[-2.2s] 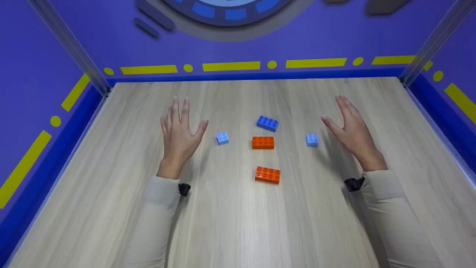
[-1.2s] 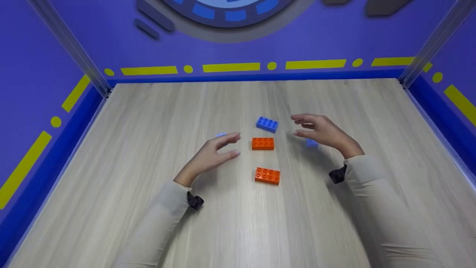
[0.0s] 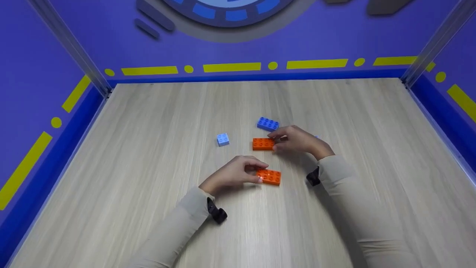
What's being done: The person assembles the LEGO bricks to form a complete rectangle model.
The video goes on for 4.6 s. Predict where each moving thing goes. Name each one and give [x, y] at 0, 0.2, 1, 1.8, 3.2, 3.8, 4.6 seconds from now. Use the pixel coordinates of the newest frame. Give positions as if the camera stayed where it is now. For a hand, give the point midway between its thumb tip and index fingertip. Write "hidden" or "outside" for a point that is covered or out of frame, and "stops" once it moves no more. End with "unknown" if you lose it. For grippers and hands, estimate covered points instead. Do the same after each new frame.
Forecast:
orange 2x4 LEGO brick: [269, 176] [269, 177] [268, 176] [262, 171] [256, 164] [256, 162] [257, 160]
orange 2x4 LEGO brick: [263, 144] [263, 144] [264, 144] [269, 146] [277, 151] [279, 153] [280, 155]
left hand: [268, 176] [267, 177] [267, 177] [261, 172] [256, 166] stops
right hand: [273, 146] [272, 147] [272, 149] [277, 150] [285, 155] [287, 158] [288, 160]

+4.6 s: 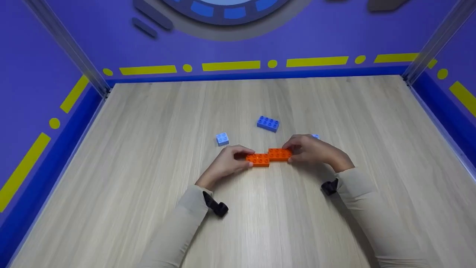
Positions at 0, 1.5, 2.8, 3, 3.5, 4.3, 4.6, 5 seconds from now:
right hand: [288, 159] [289, 163] [289, 164] [288, 164] [286, 152] [282, 134] [281, 132] [279, 129]

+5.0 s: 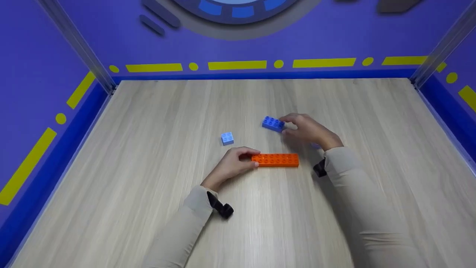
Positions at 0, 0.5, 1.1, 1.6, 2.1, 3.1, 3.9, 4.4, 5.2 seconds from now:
blue 2x4 LEGO brick: [273, 124] [273, 124] [273, 124] [272, 125] [273, 128] [274, 134] [275, 139] [276, 142] [276, 147]
right hand: [284, 129] [281, 127] [279, 129] [279, 130] [280, 132] [282, 137] [283, 143] [284, 145] [284, 151]

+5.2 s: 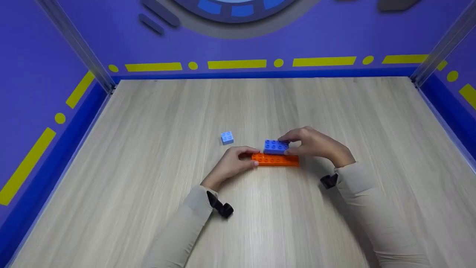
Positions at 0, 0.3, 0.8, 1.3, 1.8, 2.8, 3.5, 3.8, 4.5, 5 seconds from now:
left hand: [261, 161] [262, 160] [261, 160] [262, 160] [261, 161] [266, 158] [271, 157] stops
right hand: [284, 150] [284, 153] [284, 155] [284, 156] stops

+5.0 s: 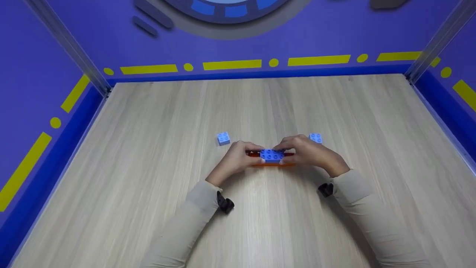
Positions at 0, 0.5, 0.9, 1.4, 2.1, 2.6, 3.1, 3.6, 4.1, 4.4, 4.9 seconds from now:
right hand: [279, 159] [279, 159] [279, 159] [280, 159] [288, 149] [299, 140] [309, 138] [314, 138] [316, 140] stops

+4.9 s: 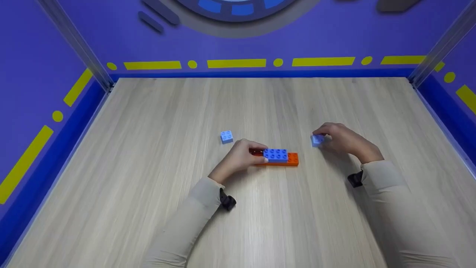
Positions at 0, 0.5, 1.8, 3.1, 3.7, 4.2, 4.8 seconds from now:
light blue 2x2 LEGO brick: [318, 139] [315, 140] [304, 140] [296, 149] [294, 152] stops
right hand: [320, 143] [318, 143] [306, 145] [297, 153] [296, 156] stops

